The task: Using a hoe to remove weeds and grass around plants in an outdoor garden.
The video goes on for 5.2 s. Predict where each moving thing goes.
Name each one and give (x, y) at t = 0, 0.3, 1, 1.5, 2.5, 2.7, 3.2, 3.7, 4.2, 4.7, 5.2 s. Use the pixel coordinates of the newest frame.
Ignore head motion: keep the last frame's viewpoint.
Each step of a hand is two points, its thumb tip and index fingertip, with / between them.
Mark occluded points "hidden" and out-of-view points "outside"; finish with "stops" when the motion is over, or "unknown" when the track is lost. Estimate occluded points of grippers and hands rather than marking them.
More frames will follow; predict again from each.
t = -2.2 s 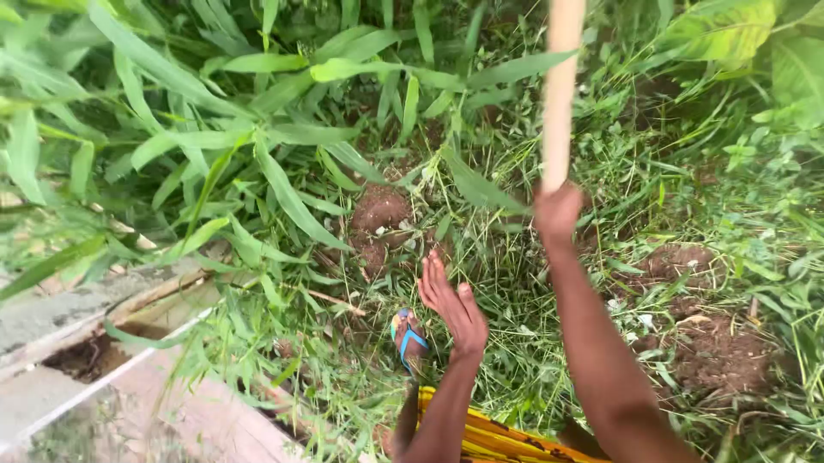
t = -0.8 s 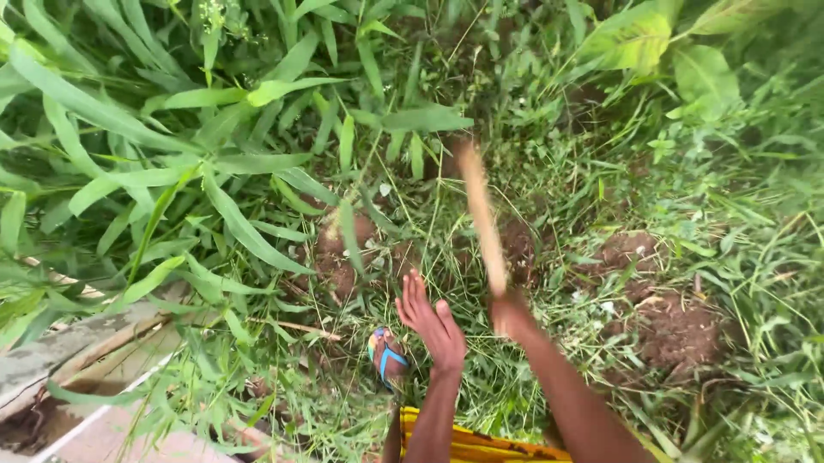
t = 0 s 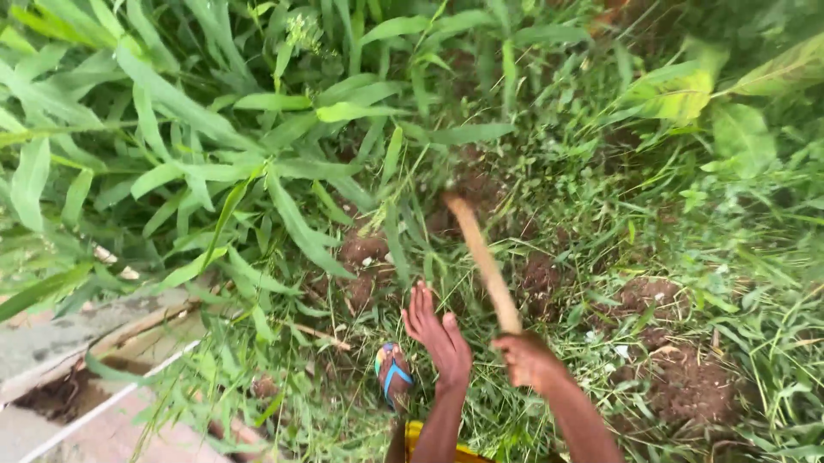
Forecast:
wooden-handled hoe: (483, 261) (517, 116) (512, 113) (465, 188) (476, 215) (507, 292) (482, 256) (495, 151) (457, 254) (473, 286) (415, 240)
left hand: (447, 314)/(425, 287) (445, 314)/(426, 287) (439, 314)/(417, 288) (444, 311)/(423, 285) (446, 325)/(424, 296) (445, 320)/(419, 291) (456, 328)/(435, 298) (456, 333)/(434, 303) (437, 334)/(414, 307) (426, 345)/(402, 319) (430, 355)/(406, 330)
right hand: (497, 338)/(499, 344) (494, 212)/(495, 209) (484, 194)/(492, 194) (478, 273)/(484, 276) (502, 316)/(515, 307) (532, 386)/(537, 394) (502, 339)/(508, 343) (503, 268)/(510, 269) (494, 348)/(502, 353) (518, 372)/(522, 369) (477, 318)/(480, 311)

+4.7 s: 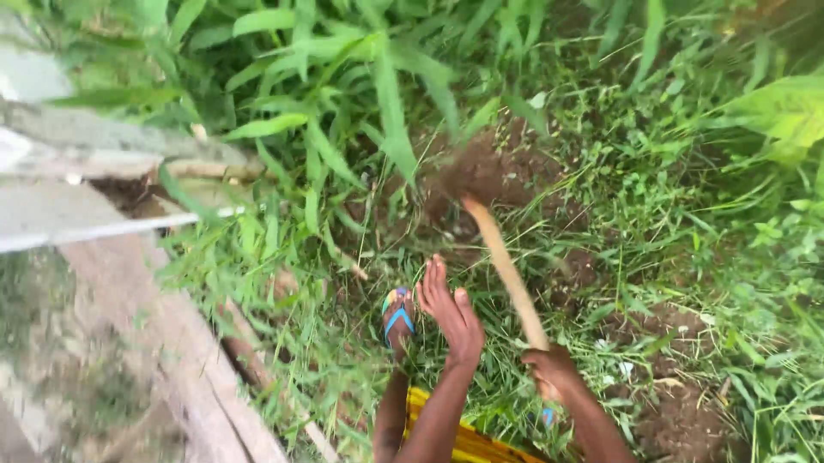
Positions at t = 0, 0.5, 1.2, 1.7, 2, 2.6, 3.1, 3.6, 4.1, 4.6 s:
wooden-handled hoe: (503, 264) (462, 200) (553, 180) (526, 356) (563, 218) (555, 297) (521, 314) (503, 358) (610, 418) outside
left hand: (459, 289)/(440, 260) (460, 300)/(439, 272) (503, 303)/(487, 272) (524, 305)/(506, 272) (533, 315)/(517, 281) (525, 313)/(513, 277) (514, 316)/(502, 284) (535, 378)/(523, 346) (658, 449)/(639, 414) outside/(754, 460)
right hand: (523, 357)/(527, 356) (500, 293)/(504, 288) (546, 318)/(548, 324) (531, 459)/outside (547, 347)/(551, 352) (567, 401)/(569, 401) (521, 413)/(524, 416) outside outside outside

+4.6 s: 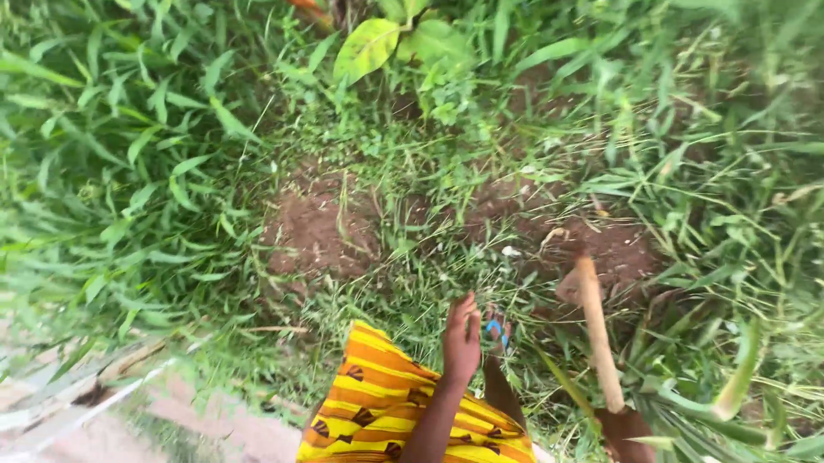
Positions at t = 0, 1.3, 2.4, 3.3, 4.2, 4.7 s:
wooden-handled hoe: (595, 324) (310, 60) (329, 51) (285, 13) (362, 130) (265, 53)
left hand: (476, 312)/(471, 292) (310, 183)/(310, 180) (345, 157)/(346, 156) (330, 166)/(329, 162) (310, 162)/(317, 160) (311, 168)/(319, 166)
right hand: (594, 408)/(603, 424) (330, 92)/(334, 91) (390, 85)/(402, 78) (322, 70)/(329, 69) (406, 162)/(415, 165) (326, 110)/(334, 109)

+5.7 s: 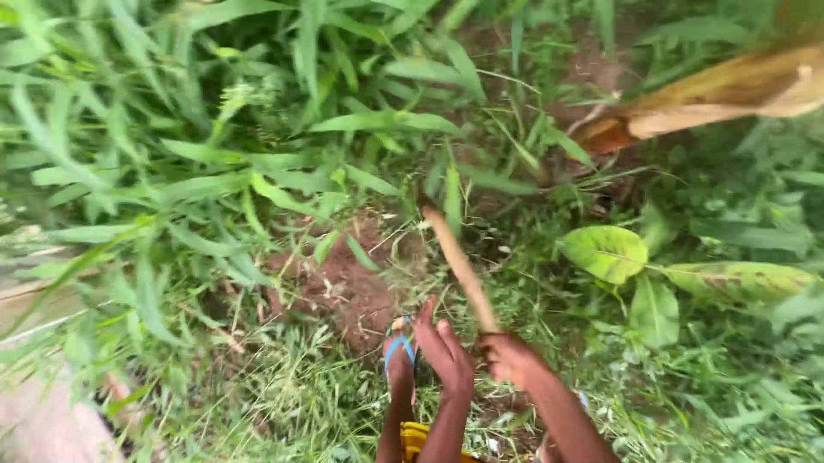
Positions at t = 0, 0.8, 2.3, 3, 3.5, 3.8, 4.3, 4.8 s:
wooden-handled hoe: (460, 266) (515, 158) (593, 223) (517, 222) (520, 310) (584, 254) (509, 312) (518, 233)
left hand: (443, 322)/(433, 300) (441, 304)/(432, 283) (513, 400)/(507, 373) (507, 412)/(499, 382) (504, 418)/(497, 386) (510, 418)/(501, 388) (498, 416)/(489, 385) (506, 425)/(492, 388)
right hand: (476, 334)/(477, 337) (503, 262)/(503, 266) (571, 289)/(573, 294) (538, 338)/(540, 333) (509, 395)/(512, 403) (561, 363)/(565, 366) (504, 380)/(510, 377) (489, 353)/(496, 356)

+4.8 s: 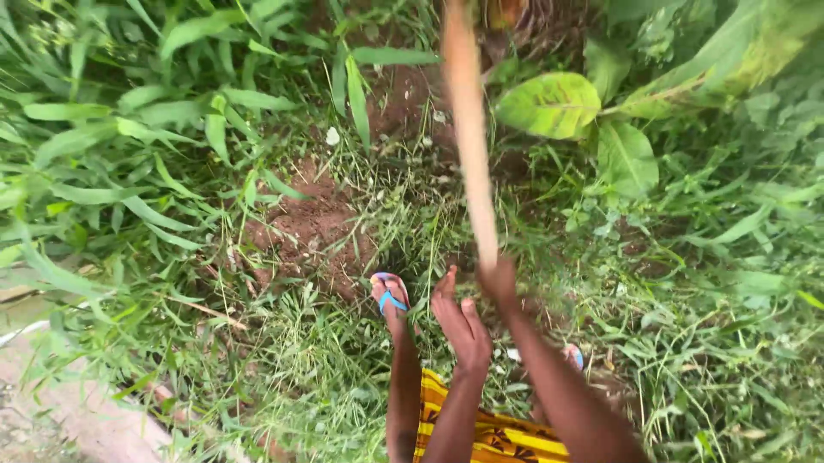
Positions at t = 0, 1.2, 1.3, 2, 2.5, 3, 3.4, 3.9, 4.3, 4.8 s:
wooden-handled hoe: (470, 129) (476, 140) (501, 116) (530, 120) (534, 219) (539, 234) (489, 194) (605, 283) (448, 167) (623, 227)
left hand: (467, 300)/(452, 273) (458, 301)/(442, 275) (459, 303)/(447, 277) (482, 297)/(470, 272) (482, 298)/(474, 273) (495, 301)/(485, 277) (508, 305)/(498, 283) (513, 309)/(502, 286) (526, 303)/(515, 284) (520, 302)/(511, 284)
right hand: (477, 261)/(487, 263) (509, 254)/(516, 258) (514, 209)/(521, 203) (536, 211)/(541, 204) (556, 314)/(561, 306) (587, 317)/(595, 319) (551, 306)/(560, 287) (633, 381)/(638, 379) (546, 261)/(543, 250) (668, 303)/(674, 306)

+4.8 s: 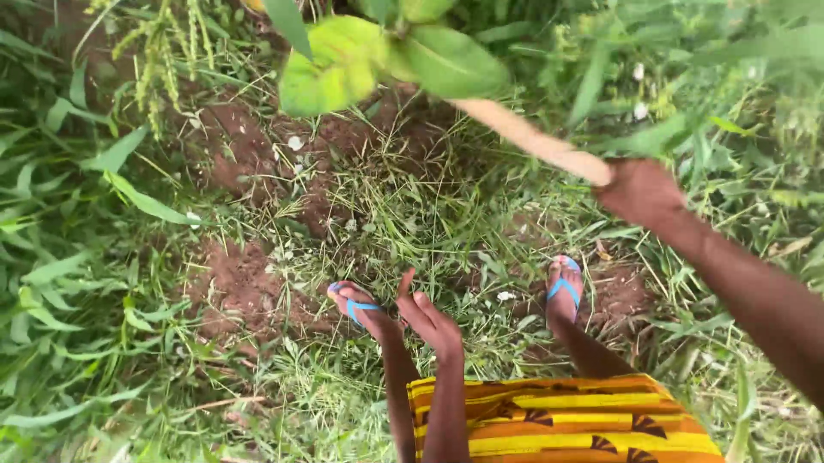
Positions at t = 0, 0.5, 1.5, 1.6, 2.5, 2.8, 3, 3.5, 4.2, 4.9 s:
wooden-handled hoe: (518, 131) (548, 156) (598, 66) (609, 53) (439, 226) (558, 139) (562, 148) (574, 174) (602, 164) (594, 179)
left hand: (416, 293)/(408, 273) (420, 284)/(412, 265) (428, 272)/(419, 249) (423, 273)/(416, 252) (355, 266)/(353, 240) (360, 277)/(357, 253) (380, 280)/(379, 255) (434, 301)/(431, 276) (473, 326)/(469, 300) (416, 347)/(410, 321)
right hand: (598, 190)/(611, 186) (613, 225)/(632, 210) (561, 197)/(560, 198) (556, 168)/(567, 178) (437, 311)/(427, 316) (512, 250)/(512, 255) (501, 271)/(499, 278) (546, 313)/(548, 319) (562, 280)/(560, 290) (552, 303)/(551, 302)

